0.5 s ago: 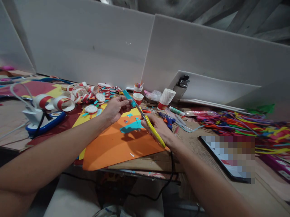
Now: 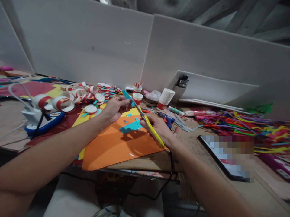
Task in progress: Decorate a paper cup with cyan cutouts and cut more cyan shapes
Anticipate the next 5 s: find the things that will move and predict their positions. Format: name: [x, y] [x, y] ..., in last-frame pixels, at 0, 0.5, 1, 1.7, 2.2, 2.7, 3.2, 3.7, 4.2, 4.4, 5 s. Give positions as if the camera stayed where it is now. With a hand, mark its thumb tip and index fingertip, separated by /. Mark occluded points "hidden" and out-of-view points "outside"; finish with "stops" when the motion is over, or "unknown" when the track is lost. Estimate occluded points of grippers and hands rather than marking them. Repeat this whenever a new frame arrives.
yellow-handled scissors: [145, 118] [146, 118] [146, 118] [146, 119] [146, 119] [149, 116] [158, 112] [160, 111] [160, 111] [157, 112] [158, 111]
cyan paper strip: [128, 98] [130, 98] [133, 102] [133, 104] [135, 108] [137, 112] [139, 125] [140, 124] [143, 124] [142, 125] [144, 123]
left hand: [132, 100]/[127, 102] [129, 96]/[128, 98] [133, 101]/[131, 101] [132, 99]/[131, 100] [134, 102]/[132, 103] [136, 104]/[132, 105] [145, 119]/[141, 120] [146, 122]/[142, 124] [148, 123]/[143, 127] [148, 122]/[144, 125] [146, 124]/[143, 125]
right hand: [140, 121]/[140, 122] [140, 121]/[142, 123] [140, 122]/[144, 126] [140, 121]/[143, 125] [140, 122]/[144, 126] [143, 118]/[144, 120] [147, 115]/[152, 110] [147, 115]/[154, 109] [147, 115]/[155, 109] [145, 117]/[152, 110] [147, 117]/[152, 109]

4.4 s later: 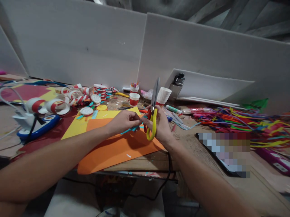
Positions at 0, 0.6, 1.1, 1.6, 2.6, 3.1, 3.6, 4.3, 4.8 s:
left hand: [144, 122]/[140, 125] [143, 124]/[139, 125] [140, 121]/[135, 125] [138, 121]/[134, 123] [139, 125]/[137, 127] [139, 123]/[137, 126] [141, 124]/[137, 128] [141, 123]/[137, 127] [140, 121]/[136, 126]

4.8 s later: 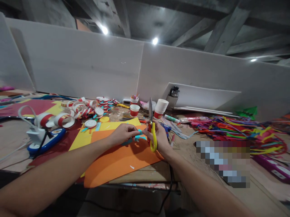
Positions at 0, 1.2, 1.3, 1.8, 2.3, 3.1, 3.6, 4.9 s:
cyan paper strip: [140, 133] [139, 132] [139, 132] [133, 129] [139, 130] [140, 132] stops
left hand: [141, 132]/[137, 137] [141, 133]/[138, 138] [141, 133]/[138, 138] [139, 129]/[137, 130] [138, 127]/[135, 130] [143, 135]/[139, 139] [141, 131]/[139, 136] [140, 134]/[137, 138]

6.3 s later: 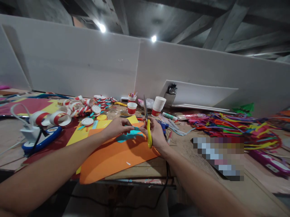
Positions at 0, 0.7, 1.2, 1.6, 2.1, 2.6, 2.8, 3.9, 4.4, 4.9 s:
cyan paper strip: [136, 128] [133, 124] stops
left hand: [135, 128]/[131, 130] [133, 125]/[135, 121] stops

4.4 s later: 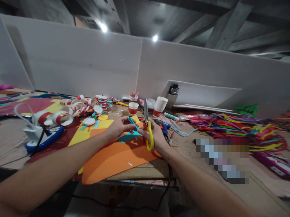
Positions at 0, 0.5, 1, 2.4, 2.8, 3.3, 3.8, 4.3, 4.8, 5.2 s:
cyan paper strip: [133, 124] [133, 124] [137, 127] [138, 131] [137, 130] [138, 129] [138, 129] [138, 128] [138, 128] [133, 122]
left hand: [136, 126]/[136, 123] [137, 126]/[136, 123] [136, 126]/[135, 125] [137, 132]/[139, 136] [134, 133]/[138, 134] [134, 133]/[138, 133] [138, 130]/[138, 133] [140, 128]/[139, 134] [140, 126]/[138, 134] [136, 122]/[134, 121]
right hand: [138, 130]/[143, 122] [138, 130]/[144, 120] [141, 127]/[147, 117] [140, 131]/[142, 122] [139, 130]/[141, 121] [139, 129]/[141, 121] [140, 128]/[143, 119] [140, 127]/[143, 119] [141, 128]/[145, 119] [143, 126]/[148, 116]

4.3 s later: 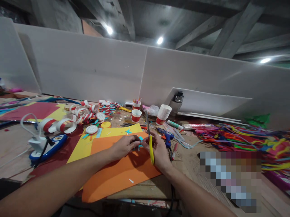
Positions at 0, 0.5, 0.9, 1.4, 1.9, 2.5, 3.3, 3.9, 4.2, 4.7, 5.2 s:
yellow-handled scissors: [150, 137] [151, 137] [154, 135] [146, 140] [146, 142] [143, 142] stops
cyan paper strip: [140, 141] [140, 142] [135, 134] [132, 131] [123, 116] [124, 119] [127, 122] stops
left hand: [142, 141]/[141, 147] [142, 140]/[140, 147] [139, 136]/[137, 133] [137, 133]/[136, 132] [124, 118]/[120, 117] [127, 121]/[123, 119] [130, 124]/[126, 120] stops
right hand: [142, 141]/[145, 132] [143, 142]/[147, 132] [146, 140]/[151, 129] [140, 145]/[142, 133] [140, 145]/[141, 144] [137, 148]/[139, 148] stops

